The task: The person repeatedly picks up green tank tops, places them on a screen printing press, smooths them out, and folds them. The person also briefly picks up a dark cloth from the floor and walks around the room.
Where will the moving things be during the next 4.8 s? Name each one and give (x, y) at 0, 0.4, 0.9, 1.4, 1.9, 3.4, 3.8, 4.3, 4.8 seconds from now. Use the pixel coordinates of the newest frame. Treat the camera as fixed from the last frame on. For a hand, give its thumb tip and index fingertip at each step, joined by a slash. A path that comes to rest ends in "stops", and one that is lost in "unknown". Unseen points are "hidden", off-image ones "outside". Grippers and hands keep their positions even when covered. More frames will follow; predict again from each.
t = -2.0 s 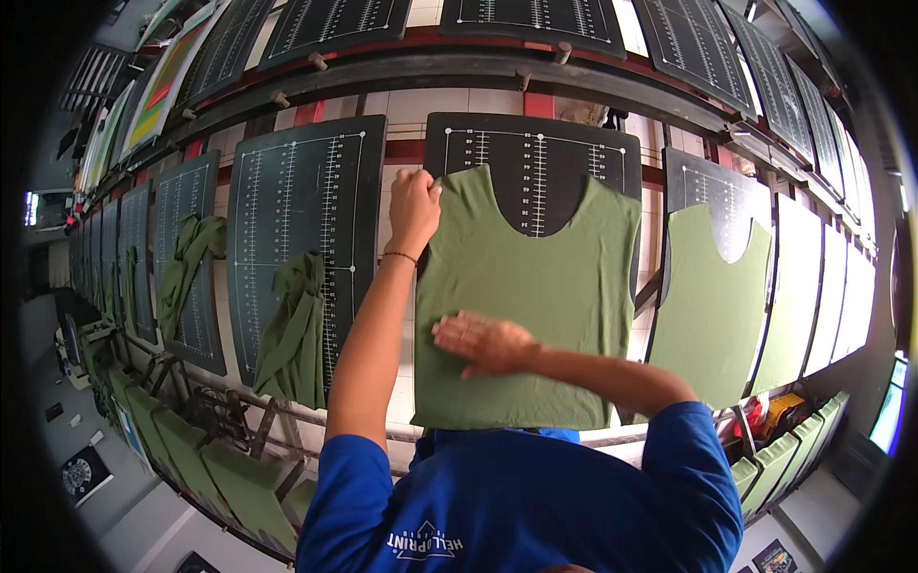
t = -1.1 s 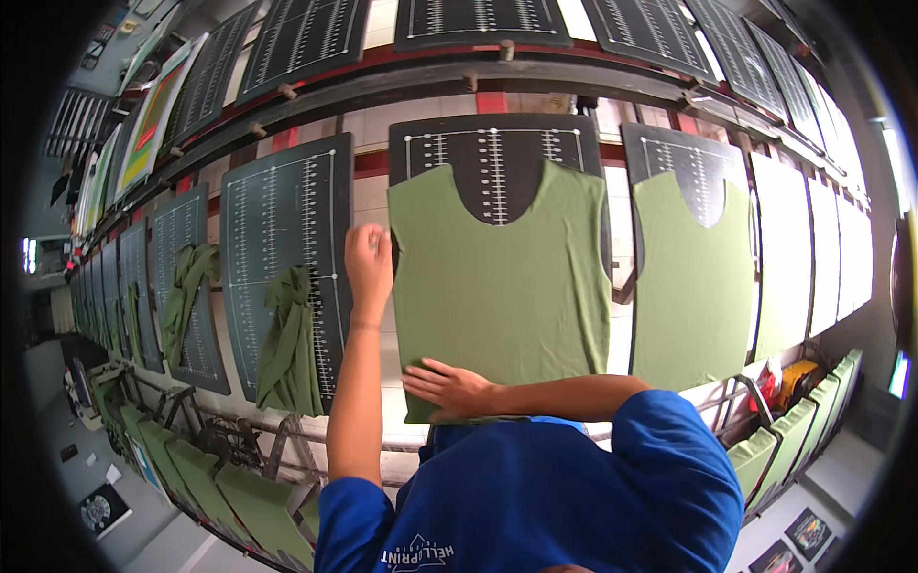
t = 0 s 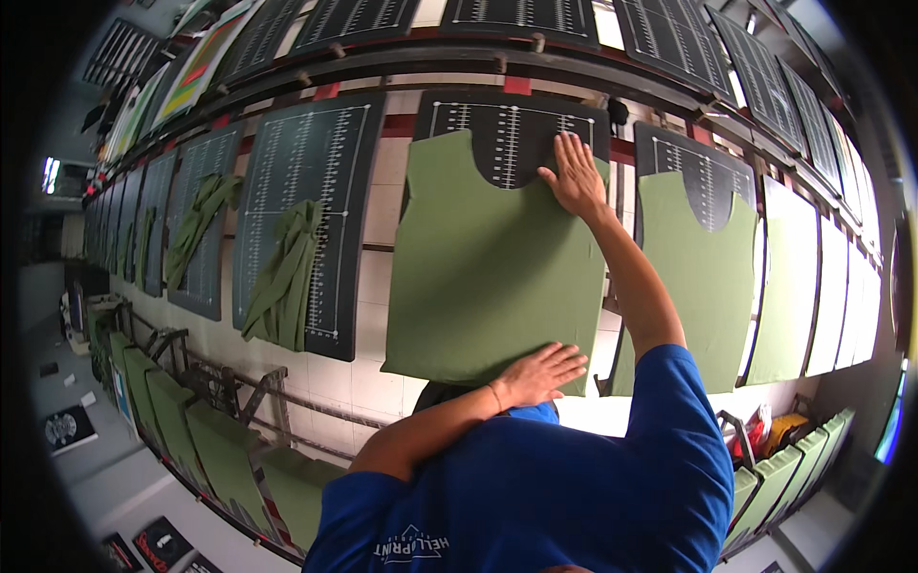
green tank top: (285, 275) (285, 275) (284, 290) (273, 297) (252, 304) (305, 293) (314, 289) (297, 285) (296, 271)
left hand: (560, 394)/(577, 360) (314, 356)/(291, 336) (219, 295)/(229, 295) (224, 340)/(241, 330) (173, 258)/(191, 256) (244, 311)/(243, 313) (275, 196)/(275, 183) (266, 195)/(265, 195) (265, 174)/(262, 174)
right hand: (540, 173)/(560, 139) (536, 346)/(565, 320) (313, 319)/(319, 320) (320, 326)/(325, 327) (297, 299)/(293, 279) (375, 298)/(387, 299) (364, 213)/(379, 209) (349, 202)/(359, 199) (347, 172)/(359, 166)

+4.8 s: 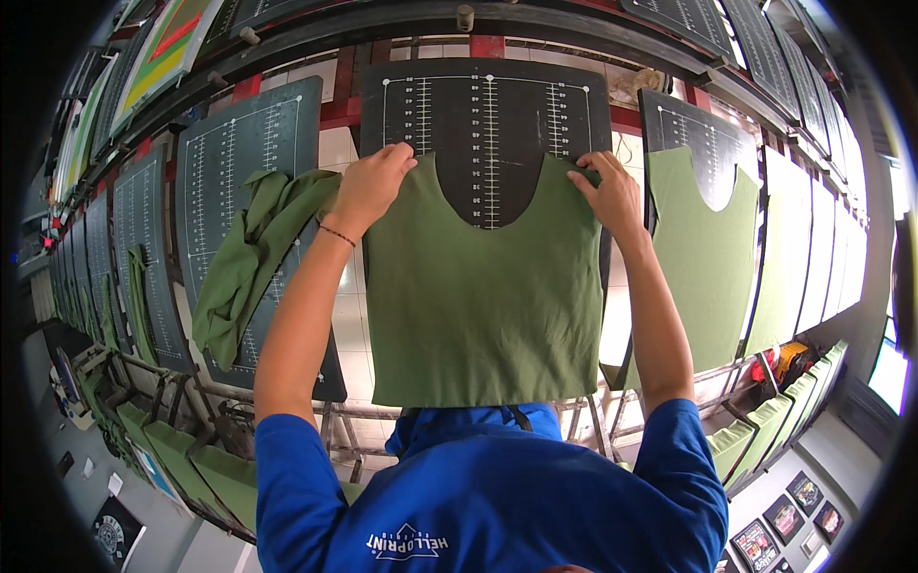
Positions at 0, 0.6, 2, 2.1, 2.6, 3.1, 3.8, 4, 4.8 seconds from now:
green tank top: (485, 301) (486, 276) (496, 327) (492, 336) (490, 316) (487, 347) (469, 331) (471, 315) (474, 264)
left hand: (414, 161)/(403, 160) (412, 133)/(402, 132) (371, 281)/(360, 278) (368, 312)/(356, 305) (379, 394)/(373, 398) (378, 346)/(379, 351) (383, 278)/(373, 279) (375, 282)/(367, 282) (375, 149)/(366, 145)
right hand: (575, 172)/(586, 165) (587, 136)/(593, 134) (602, 266)/(617, 259) (613, 285)/(632, 277) (589, 390)/(592, 393) (535, 360)/(545, 328) (461, 257)/(470, 209) (414, 361)/(400, 314) (401, 163)/(406, 109)

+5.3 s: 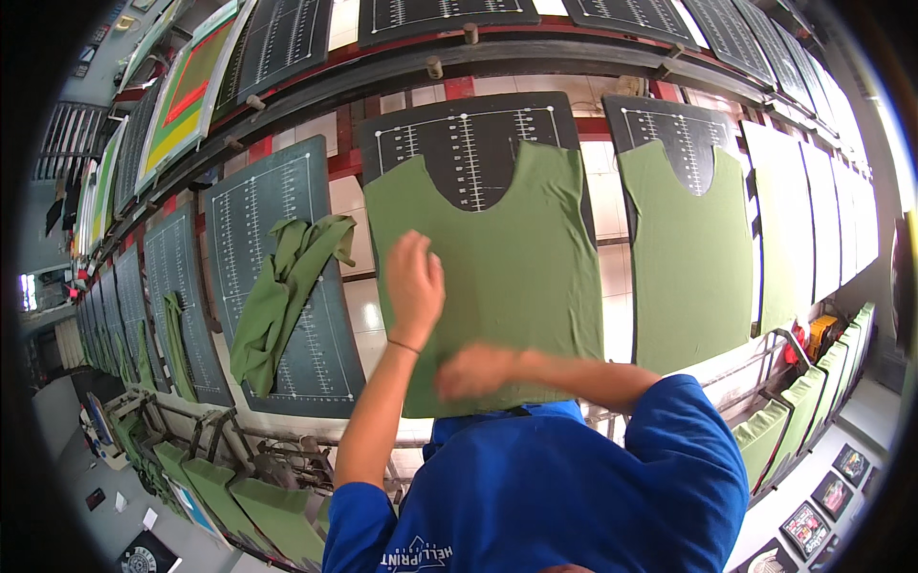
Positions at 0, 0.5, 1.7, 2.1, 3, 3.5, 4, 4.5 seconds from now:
green tank top: (284, 298) (284, 298) (284, 298) (284, 298) (260, 317) (229, 283) (164, 278) (289, 323)
left hand: (436, 258)/(427, 240) (560, 261)/(546, 224) (554, 388)/(549, 349) (388, 420)/(360, 404) (203, 382)/(198, 379) (158, 359)/(158, 354) (94, 401)/(93, 389) (244, 415)/(243, 404)
right hand: (452, 377)/(447, 369) (558, 159)/(567, 151) (532, 246)/(530, 195) (488, 402)/(486, 362) (223, 385)/(208, 372) (91, 354)/(75, 331) (179, 414)/(175, 362) (398, 426)/(391, 414)

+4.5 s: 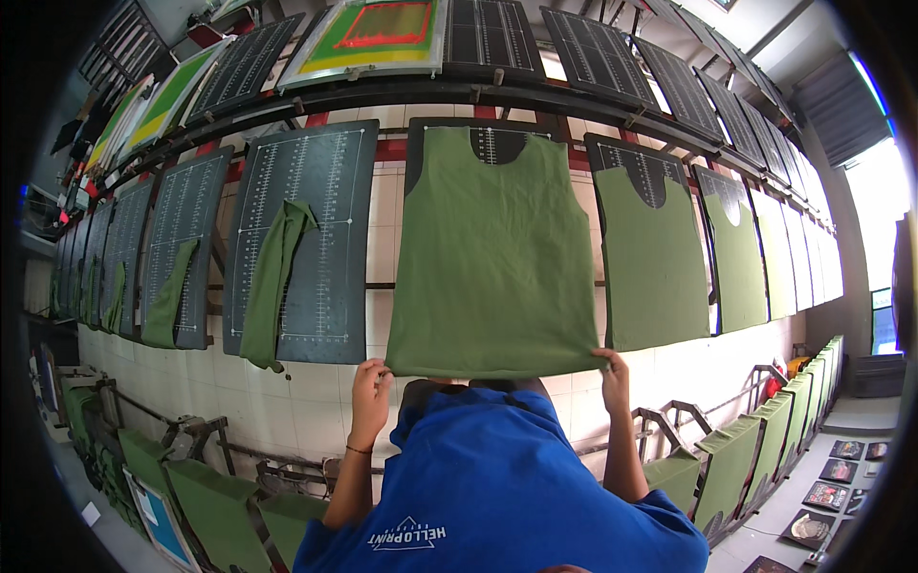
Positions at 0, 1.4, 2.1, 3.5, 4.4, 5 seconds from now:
left hand: (387, 376)/(383, 363) (452, 180)/(454, 175) (442, 168)/(437, 167) (395, 321)/(389, 328) (392, 293)/(391, 299) (409, 267)/(396, 263)
right hand: (599, 362)/(595, 351) (539, 186)/(541, 182) (545, 172)/(546, 170) (569, 306)/(564, 312) (532, 316)/(533, 287) (487, 252)/(491, 218)

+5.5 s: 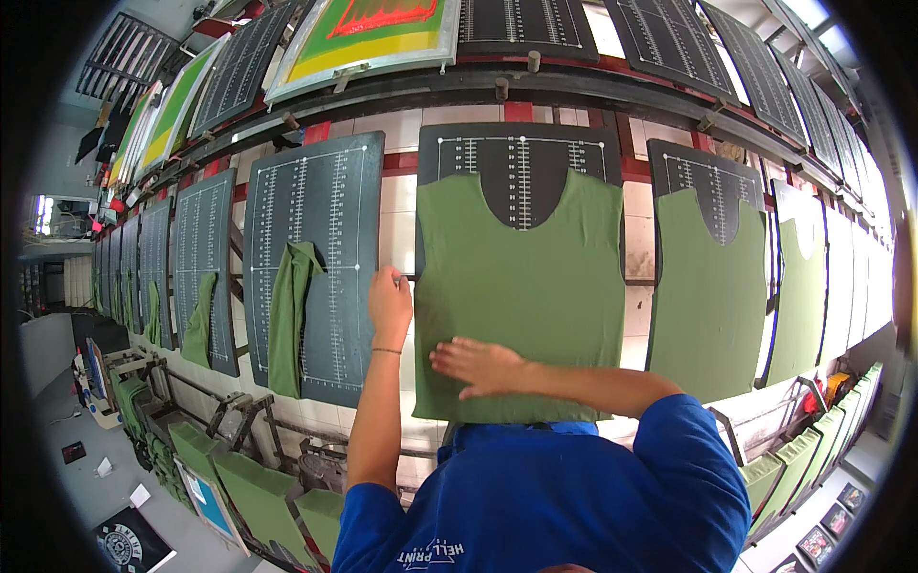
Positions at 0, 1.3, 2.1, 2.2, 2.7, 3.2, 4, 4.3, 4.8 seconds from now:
green tank top: (519, 308) (540, 319) (355, 410) stops
green tank top: (290, 315) (290, 315) (290, 315) (297, 317) (295, 320) (310, 376) (197, 359) (250, 273) (233, 302)
left hand: (406, 275)/(400, 274) (570, 383)/(568, 342) (291, 387)/(274, 378) (298, 378)/(286, 371) (287, 379)/(276, 366) (313, 371)/(349, 387) (105, 359)/(111, 357) (124, 233)/(131, 238) (151, 318)/(151, 315)
right hand: (461, 398)/(435, 361) (571, 203)/(577, 160) (421, 400)/(421, 367) (369, 395)/(364, 372) (305, 367)/(312, 366) (246, 380)/(246, 361) (273, 444)/(232, 395) (272, 215)/(268, 199) (320, 365)/(319, 358)

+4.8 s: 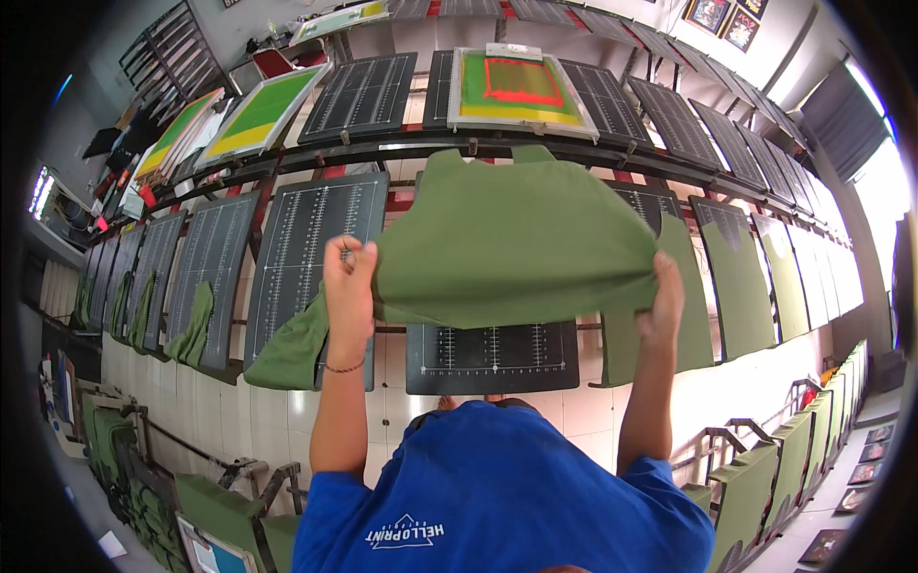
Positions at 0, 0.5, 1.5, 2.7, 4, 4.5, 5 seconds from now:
green tank top: (514, 246) (490, 312) (490, 324) (488, 306) (487, 304) (487, 302) (488, 297)
left hand: (369, 245)/(361, 246) (400, 382)/(393, 383) (453, 230)/(454, 222) (436, 203)/(427, 196) (406, 316)/(402, 318) (408, 295)/(400, 296) (393, 288)/(390, 286)
right hand: (660, 256)/(653, 256) (582, 395)/(581, 399) (533, 238)/(532, 229) (542, 202)/(549, 195) (510, 339)/(500, 309) (450, 377)/(424, 347) (417, 403)/(394, 376)

